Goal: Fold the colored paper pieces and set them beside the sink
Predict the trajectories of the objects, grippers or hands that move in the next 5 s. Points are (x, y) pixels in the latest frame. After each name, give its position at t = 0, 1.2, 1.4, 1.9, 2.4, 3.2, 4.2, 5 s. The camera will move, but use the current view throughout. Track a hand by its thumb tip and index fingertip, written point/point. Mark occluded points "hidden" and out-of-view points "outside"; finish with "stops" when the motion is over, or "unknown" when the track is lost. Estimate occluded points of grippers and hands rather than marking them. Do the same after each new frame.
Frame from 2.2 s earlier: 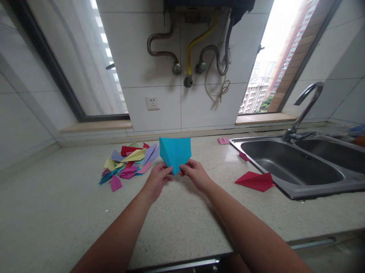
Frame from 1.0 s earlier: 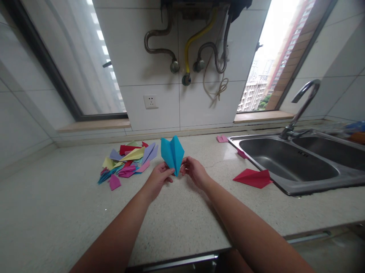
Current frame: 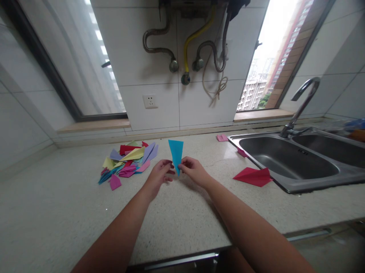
blue paper airplane: (176, 154) (169, 161) (168, 161) (168, 160) (166, 159) (169, 154) (172, 151) (174, 151)

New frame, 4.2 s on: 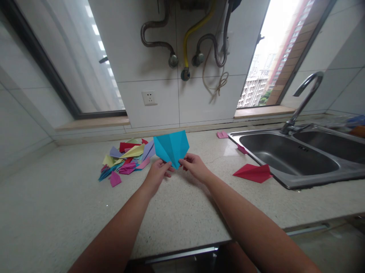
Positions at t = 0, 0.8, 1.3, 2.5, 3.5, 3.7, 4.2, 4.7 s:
blue paper airplane: (172, 148) (174, 148) (175, 148) (179, 147) (179, 147) (178, 148) (172, 155) (177, 164)
right hand: (179, 161)/(180, 163) (178, 162)/(178, 163) (178, 164)/(177, 163) (179, 162)/(178, 162) (180, 160)/(180, 162) (180, 159)/(181, 160) (182, 160)/(186, 161) (178, 170)/(177, 165)

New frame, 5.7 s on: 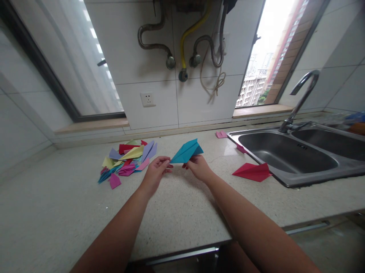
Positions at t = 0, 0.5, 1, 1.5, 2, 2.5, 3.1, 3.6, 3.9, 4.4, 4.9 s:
right hand: (184, 162)/(182, 163) (182, 163)/(181, 164) (186, 157)/(186, 157) (188, 156)/(188, 155) (188, 153)/(188, 153) (190, 151)/(191, 155) (192, 149)/(190, 148) (192, 149)/(190, 148) (192, 148)/(191, 149) stops

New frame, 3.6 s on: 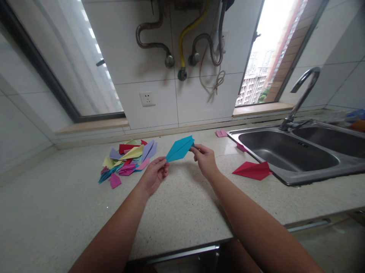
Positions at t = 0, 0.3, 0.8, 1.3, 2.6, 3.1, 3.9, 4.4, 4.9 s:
blue paper airplane: (180, 149) (183, 148) (183, 150) (180, 152) (177, 153) (178, 153) (177, 155) (178, 155) (183, 157)

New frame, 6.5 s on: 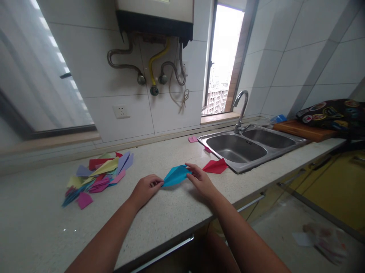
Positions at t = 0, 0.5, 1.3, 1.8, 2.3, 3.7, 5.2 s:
blue paper airplane: (176, 176) (176, 176) (199, 161) (206, 165) (210, 164) (215, 164) (219, 165)
left hand: (163, 183)/(164, 184) (164, 183)/(164, 184) (189, 168)/(188, 168) (195, 170)/(195, 170) (199, 169)/(199, 169) (203, 167)/(203, 167) (208, 169)/(208, 169)
right hand: (188, 175)/(186, 164) (219, 173)/(217, 163) (230, 170)/(226, 165) stops

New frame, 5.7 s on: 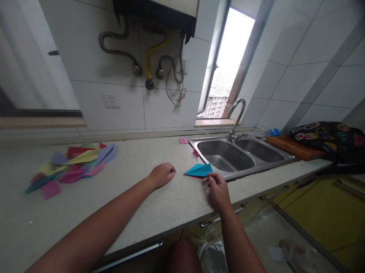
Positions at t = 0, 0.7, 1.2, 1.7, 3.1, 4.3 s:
light pink folded paper: (95, 170) (95, 170) (95, 170) (99, 164) (132, 163) (131, 164)
left hand: (175, 173)/(176, 174) (139, 180)/(144, 178) (126, 170)/(130, 168) (97, 168)/(97, 164) (129, 165)/(129, 160) (130, 166)/(129, 161)
right hand: (210, 177)/(208, 177) (144, 178)/(142, 180) (143, 162)/(141, 163) (144, 160)/(142, 161) (136, 165)/(135, 162) (133, 167)/(133, 168)

